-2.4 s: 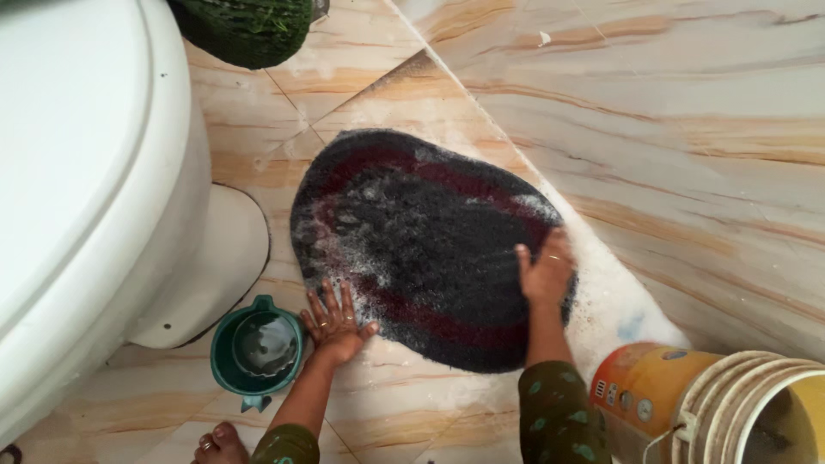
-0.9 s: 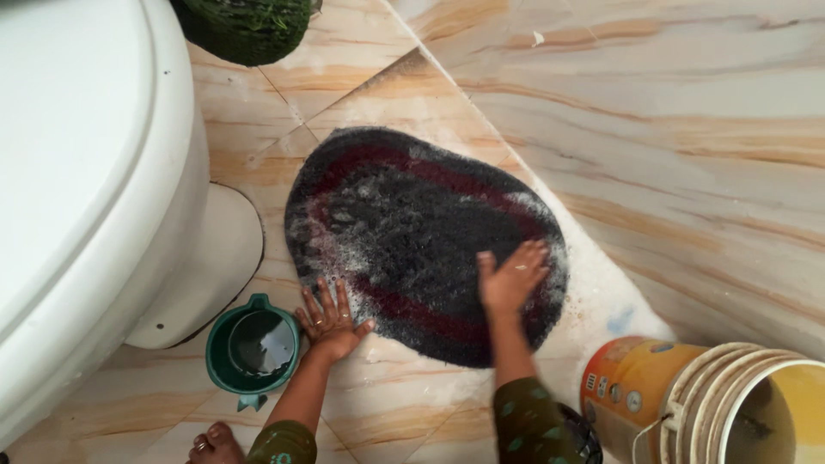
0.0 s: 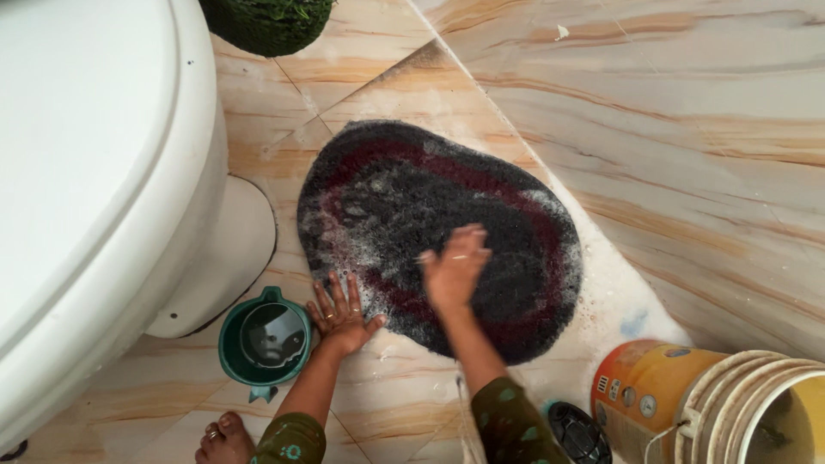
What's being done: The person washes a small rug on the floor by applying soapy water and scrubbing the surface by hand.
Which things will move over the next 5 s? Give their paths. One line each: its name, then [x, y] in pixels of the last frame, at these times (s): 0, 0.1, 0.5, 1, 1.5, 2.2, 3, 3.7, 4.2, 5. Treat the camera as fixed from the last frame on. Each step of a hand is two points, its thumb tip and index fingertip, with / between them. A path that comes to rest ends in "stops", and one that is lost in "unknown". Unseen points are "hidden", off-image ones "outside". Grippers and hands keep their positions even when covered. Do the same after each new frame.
left hand: [386, 317]/[351, 275] [387, 318]/[352, 276] [387, 318]/[352, 276] [387, 320]/[352, 277] [386, 319]/[352, 276] [388, 320]/[354, 277] [389, 321]/[355, 278] [389, 319]/[356, 276] [389, 319]/[361, 293] [390, 319]/[358, 277]
right hand: [426, 250]/[464, 230] [390, 270]/[422, 233] [510, 225]/[555, 207] [376, 294]/[377, 248] [440, 219]/[477, 192] [474, 197]/[513, 178] [422, 186]/[463, 158] [445, 163]/[488, 143] [297, 300]/[280, 253] [390, 142]/[442, 132]

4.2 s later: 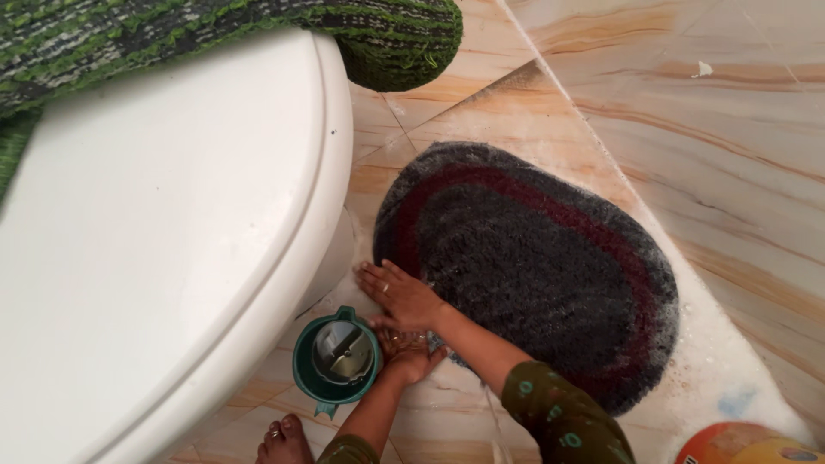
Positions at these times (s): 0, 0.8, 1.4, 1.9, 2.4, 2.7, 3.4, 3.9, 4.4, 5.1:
left hand: [449, 350]/[421, 315] [453, 353]/[424, 302] [449, 351]/[421, 300] [447, 350]/[418, 298] [446, 351]/[418, 300] [447, 350]/[416, 299] [445, 348]/[415, 296] [447, 348]/[415, 295] [560, 410]/[564, 362] [555, 401]/[545, 343]
right hand: [366, 320]/[356, 270] [477, 167]/[533, 163] [416, 247]/[421, 203] [581, 219]/[630, 227] [473, 258]/[495, 217] [575, 263]/[617, 245] [560, 301]/[602, 279] [568, 334]/[617, 315] [567, 339]/[615, 312] [564, 341]/[610, 313]

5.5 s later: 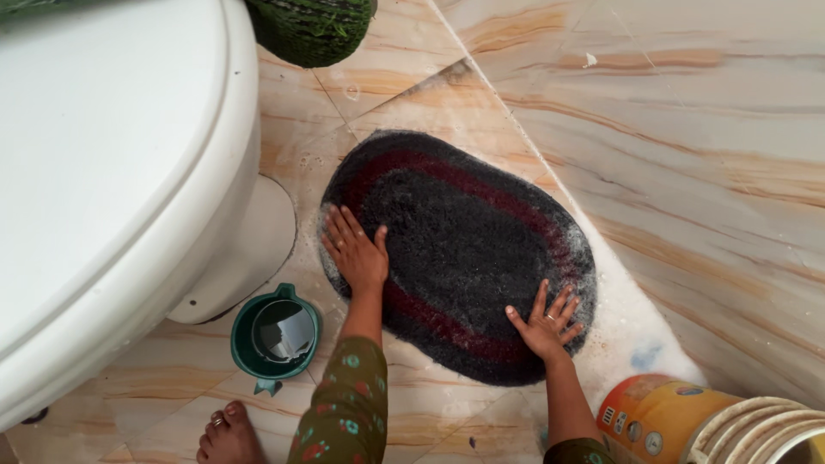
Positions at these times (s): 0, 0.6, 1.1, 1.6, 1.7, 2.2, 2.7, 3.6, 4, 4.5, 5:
left hand: [385, 226]/[345, 207] [389, 231]/[349, 209] [504, 347]/[509, 296] [431, 243]/[405, 216] [489, 297]/[480, 257] [392, 196]/[363, 168] [493, 274]/[501, 235] [480, 199]/[468, 158] [403, 149]/[358, 138] [523, 280]/[531, 241] [416, 308]/[389, 259]

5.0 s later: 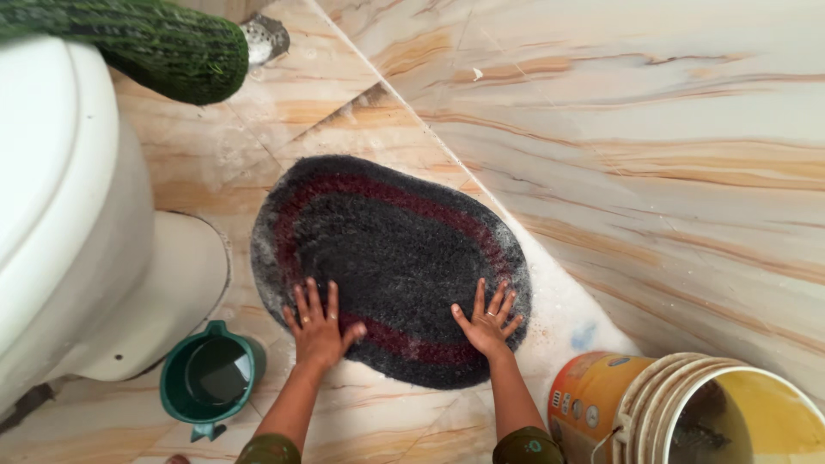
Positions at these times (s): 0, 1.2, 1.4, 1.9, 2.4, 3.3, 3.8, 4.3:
left hand: [362, 322]/[328, 279] [361, 363]/[331, 284] [361, 363]/[331, 284] [363, 363]/[332, 284] stops
right hand: [451, 308]/[483, 279] [436, 342]/[456, 301] [482, 287]/[525, 272] [449, 277]/[479, 246] [346, 284]/[370, 239] [490, 284]/[533, 316] [362, 237]/[396, 191] [492, 266]/[530, 269]

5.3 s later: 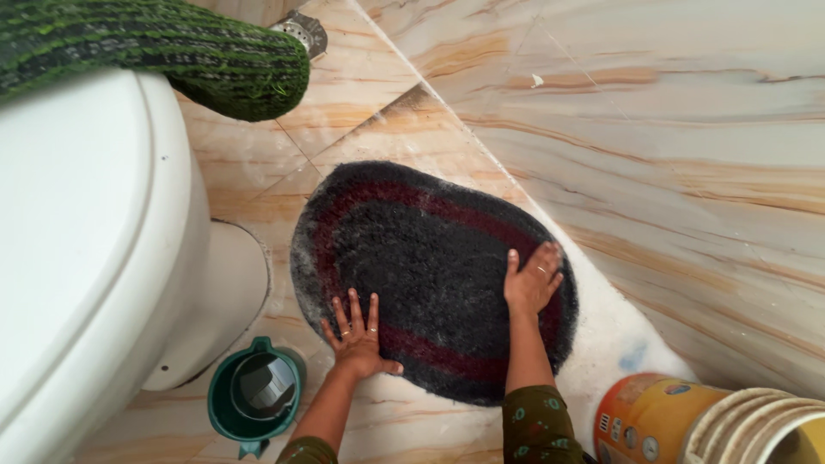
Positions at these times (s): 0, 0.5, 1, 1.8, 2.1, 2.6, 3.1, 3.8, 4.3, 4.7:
green plastic mug: [256, 392] [256, 392] [256, 392] [256, 392] [256, 392] [256, 392] [256, 392] [256, 392] [291, 361] outside
blue soap bar: [633, 357] [633, 357] [633, 357] [633, 357] [633, 357] [633, 357] [589, 337] [523, 309] [510, 371] [510, 371]
left hand: [401, 375]/[372, 293] [399, 373]/[372, 293] [400, 371]/[374, 292] [400, 370]/[374, 298] [400, 369]/[372, 292] [399, 370]/[371, 291] [399, 371]/[369, 291] [372, 361]/[378, 302] [308, 391]/[311, 388] outside
right hand: [509, 247]/[548, 239] [356, 233]/[378, 183] [472, 224]/[511, 212] [321, 287]/[317, 242] [455, 258]/[481, 228] [451, 322]/[472, 285] [615, 337]/[642, 330] [550, 295]/[564, 283] [527, 345]/[514, 335] [499, 377]/[480, 363]

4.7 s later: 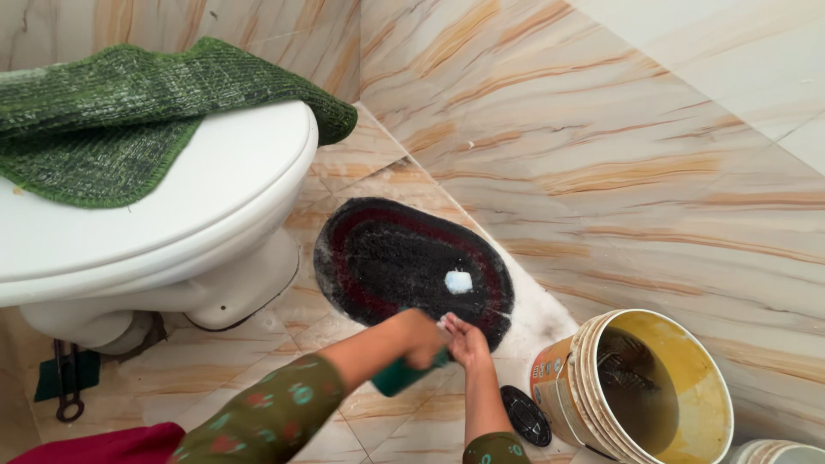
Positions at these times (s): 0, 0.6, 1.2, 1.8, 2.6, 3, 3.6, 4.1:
green plastic mug: [407, 366] [402, 284] [416, 347] [328, 250] [676, 371] [611, 422] [588, 409] [616, 404]
left hand: [415, 358]/[421, 353] [419, 292]/[428, 281] [458, 328]/[464, 319] [397, 276]/[397, 262] [627, 375]/[635, 376] [582, 420]/[595, 414] [557, 425]/[557, 408] [590, 407]/[592, 414]
right hand: [455, 311]/[443, 306] [455, 264]/[447, 260] [446, 270]/[443, 275] [504, 284]/[499, 287] [638, 443]/[633, 436] [646, 443]/[643, 446] [656, 442]/[654, 446] [653, 435]/[651, 439]

